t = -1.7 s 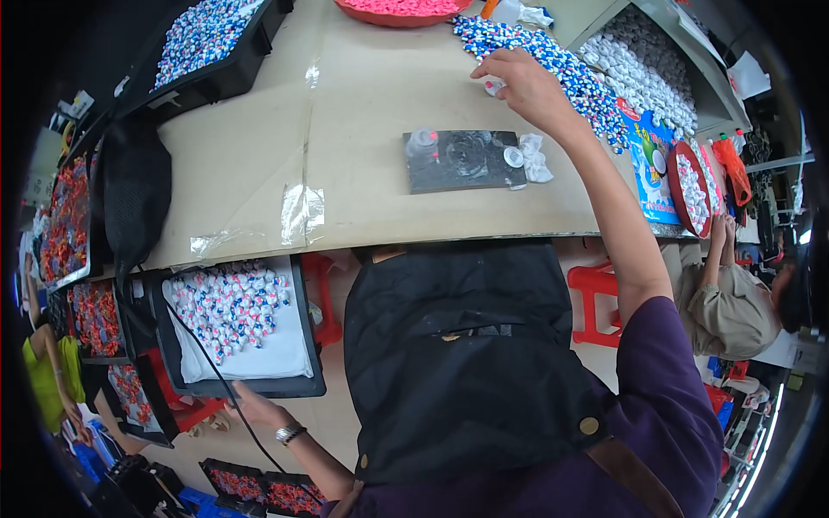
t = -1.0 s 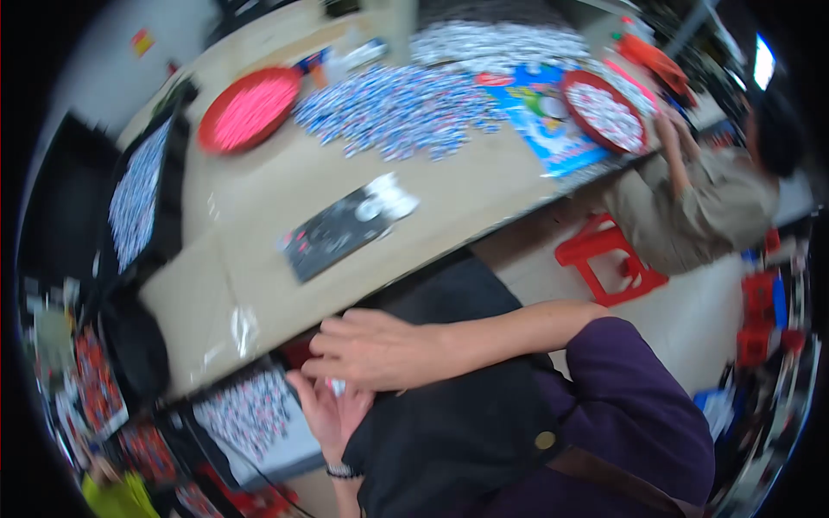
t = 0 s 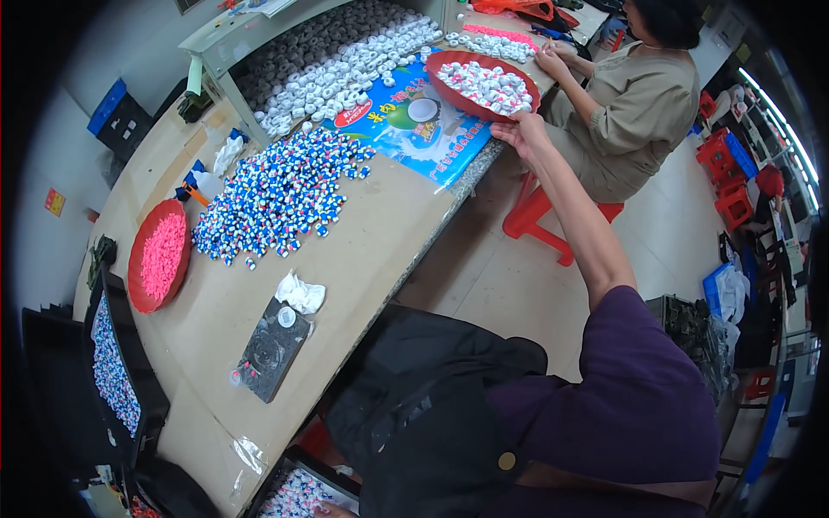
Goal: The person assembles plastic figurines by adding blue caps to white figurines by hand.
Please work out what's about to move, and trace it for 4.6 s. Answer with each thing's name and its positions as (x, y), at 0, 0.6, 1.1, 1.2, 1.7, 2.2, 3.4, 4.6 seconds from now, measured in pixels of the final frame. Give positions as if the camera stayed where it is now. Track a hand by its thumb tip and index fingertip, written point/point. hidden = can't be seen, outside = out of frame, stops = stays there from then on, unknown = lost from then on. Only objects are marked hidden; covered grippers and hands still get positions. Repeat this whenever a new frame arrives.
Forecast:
red scalloped plastic dish: (482, 85) (262, 158) (157, 331) (157, 336) (152, 323) (146, 324) (132, 328) (365, 62)
batch of white figurine heads: (484, 87) (261, 153) (161, 332) (163, 338) (162, 331) (166, 339) (197, 338) (197, 338)
left hand: (318, 503)/(317, 507) (149, 388)/(161, 356) (159, 394)/(155, 378) (161, 394)/(156, 381) (219, 348)/(157, 388) (236, 332)/(159, 358) (241, 342)/(167, 348) (177, 416)/(162, 425)
right hand: (513, 113)/(504, 114) (362, 115)/(343, 106) (185, 287)/(169, 265) (183, 286)/(167, 263) (186, 272)/(166, 243) (183, 272)/(162, 244) (161, 263)/(129, 248) (429, 115)/(440, 74)

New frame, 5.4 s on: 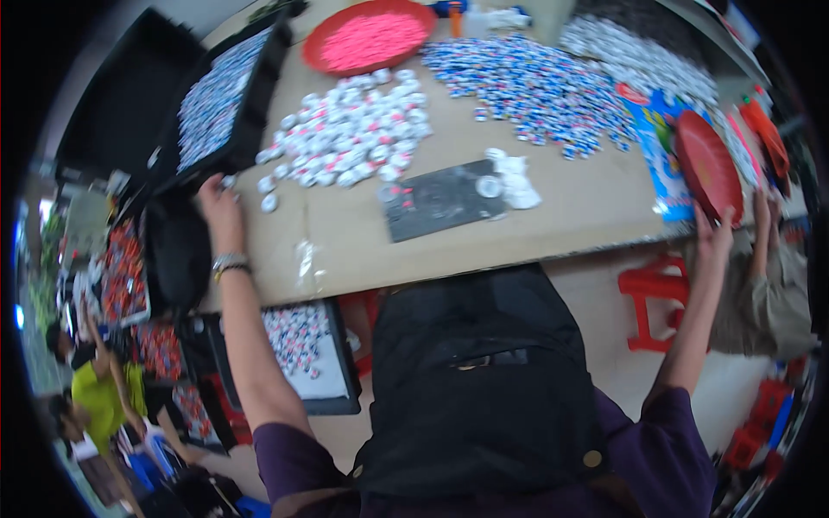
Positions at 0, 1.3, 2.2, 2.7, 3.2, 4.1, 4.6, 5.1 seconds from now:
white figurine head with pink bow: hidden hidden (454, 236) (459, 238) (455, 250) (456, 227) (464, 239) (408, 226)
small blue figurine cap: hidden (573, 154) (534, 187) (530, 170) (516, 179) (485, 198) (477, 236) (421, 221)
left hand: (226, 188)/(219, 176) (316, 188)/(295, 169) (422, 235)/(466, 223) (435, 237)/(470, 223) (434, 243)/(460, 231) (455, 235)/(456, 218) (470, 246)/(458, 234) (412, 232)/(401, 219)
right hand: (729, 204)/(717, 201) (578, 163)/(576, 149) (537, 189)/(528, 180) (536, 174)/(533, 160) (508, 184)/(494, 175) (494, 197)/(487, 188) (482, 236)/(486, 231) (494, 197)/(490, 186)

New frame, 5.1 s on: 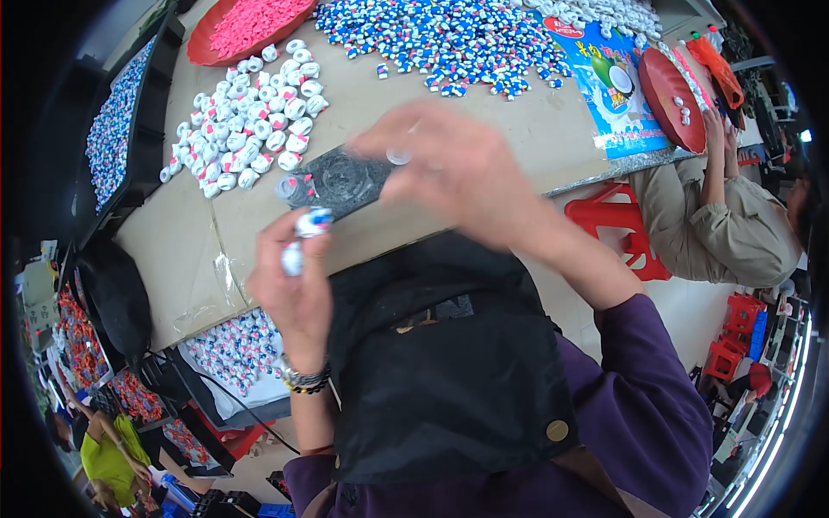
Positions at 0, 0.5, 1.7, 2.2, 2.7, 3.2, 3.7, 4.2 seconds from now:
white figurine head with pink bow: (307, 225) (187, 243) stops
white figurine head with pink bow: hidden hidden (352, 248) (367, 229) (369, 231) (376, 215) (373, 204) (379, 220)
small blue figurine cap: (320, 216) (190, 231) stops
small blue figurine cap: hidden (466, 82) (408, 191) hidden hidden hidden (397, 183) (399, 211)
left hand: (316, 228)/(301, 216) (184, 247)/(179, 250) (386, 245)/(380, 236) (337, 229)/(387, 215) (348, 239)/(381, 218) (356, 220)/(378, 202) (371, 213)/(371, 198) (392, 230)/(372, 223)
right hand: (395, 171)/(388, 160) (470, 83)/(471, 75) (405, 200)/(398, 194) (411, 142)/(407, 141) (410, 146)/(410, 146) (413, 153)/(412, 150) (396, 190)/(395, 180) (405, 216)/(406, 210)

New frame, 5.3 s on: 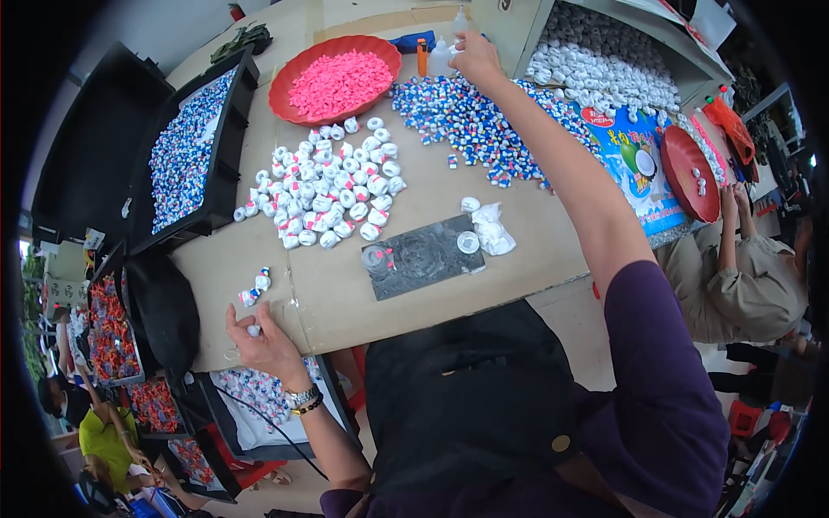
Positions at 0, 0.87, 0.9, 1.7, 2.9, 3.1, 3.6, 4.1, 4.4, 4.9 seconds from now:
small translucent glue bottle: (442, 60) (519, 190) (518, 202) (504, 233) (469, 60) (447, 46) (435, 66) (435, 66) (435, 66) hidden
white figurine head with pink bow: hidden hidden hidden hidden hidden hidden hidden (385, 326) (465, 312) (473, 322)
small blue figurine cap: hidden hidden hidden hidden hidden hidden hidden hidden (507, 211) (480, 322)
left hand: (259, 305)/(234, 306) (241, 313)/(227, 316) (241, 313)/(227, 316) (241, 311)/(230, 318) (245, 317)/(231, 322) (246, 321)/(232, 325) (237, 347)/(221, 342) (363, 325)/(387, 309) (452, 287)/(481, 304) (462, 313)/(473, 330)
right hand: (451, 57)/(461, 32) (512, 198)/(502, 164) (518, 213)/(506, 180) (523, 233)/(507, 218) (456, 70)/(451, 43) (441, 57)/(441, 36) (438, 55)/(439, 39) (509, 183)/(507, 172) (516, 215)/(509, 207) (497, 323)/(488, 317)

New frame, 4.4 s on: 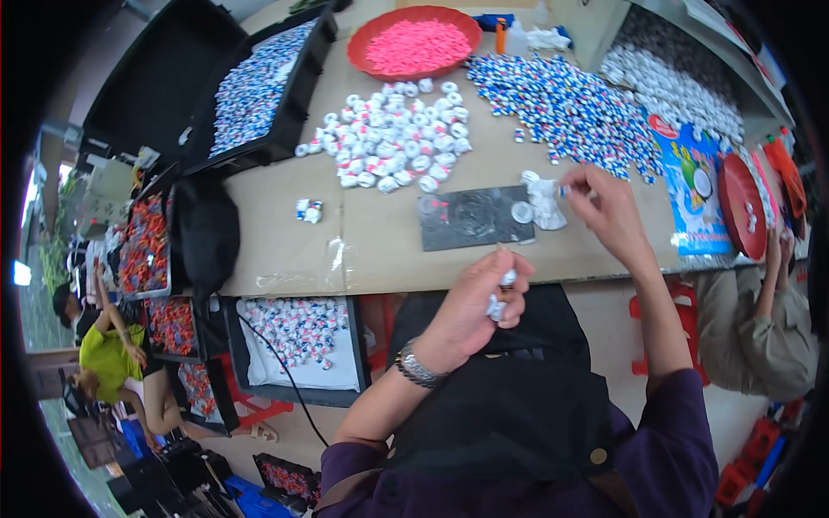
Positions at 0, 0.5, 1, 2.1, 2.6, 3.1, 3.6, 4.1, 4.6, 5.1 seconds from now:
white figurine head with pink bow: (508, 277) (514, 288) (497, 273) (480, 272) (483, 267) (493, 256) (498, 235) (499, 246) (492, 253) (484, 260)
small blue figurine cap: (565, 190) (521, 289) (515, 275) (526, 209) (524, 205) (529, 203) (530, 223) (516, 246) (501, 247) (486, 249)
left hand: (501, 248)/(525, 273) (505, 276)/(512, 297) (499, 269)/(499, 274) (484, 276)/(489, 263) (486, 271)/(493, 259) (481, 247)/(499, 242) (494, 236)/(504, 224) (500, 252)/(494, 232) (497, 266)/(494, 255) (492, 273)/(482, 252)
right hand: (573, 196)/(568, 188) (536, 295)/(530, 284) (522, 278)/(521, 261) (542, 205)/(540, 200) (540, 206)/(535, 202) (540, 203)/(539, 197) (536, 226)/(538, 213) (526, 247)/(526, 239) (482, 274)/(478, 272) (501, 246)/(499, 234)

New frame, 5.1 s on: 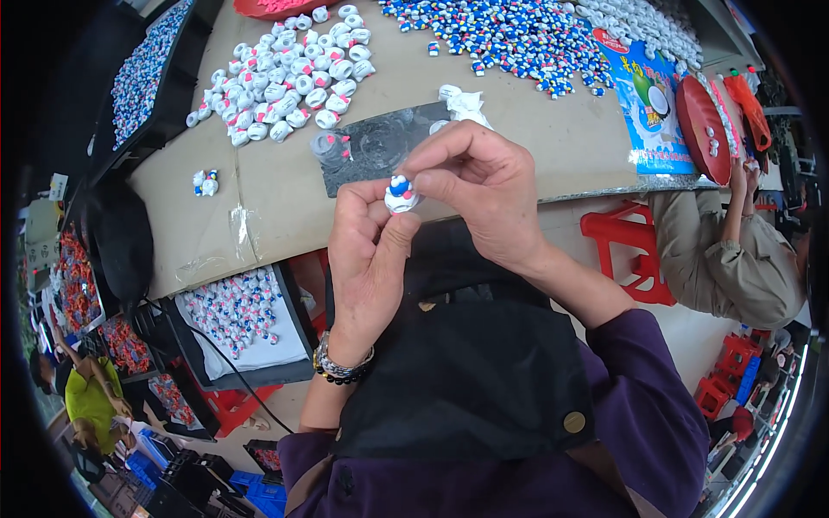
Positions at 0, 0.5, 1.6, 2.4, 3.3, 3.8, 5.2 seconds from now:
white figurine head with pink bow: (400, 199) (400, 203) (395, 240) (398, 219) (422, 227) (434, 227) (434, 227)
small blue figurine cap: (399, 185) (403, 206) (394, 244) (392, 200) (428, 211) (448, 213) (448, 213)
left hand: (412, 213)/(397, 189) (408, 216)/(404, 180) (403, 259)/(389, 211) (370, 214)/(422, 206) (389, 218)/(433, 235) (464, 239)/(433, 216) (406, 199)/(439, 256)
right hand: (416, 178)/(411, 164) (442, 200)/(422, 185) (444, 232)/(428, 144) (454, 205)/(482, 119) (442, 198)/(431, 191) (456, 216)/(451, 206) (458, 225)/(459, 209)

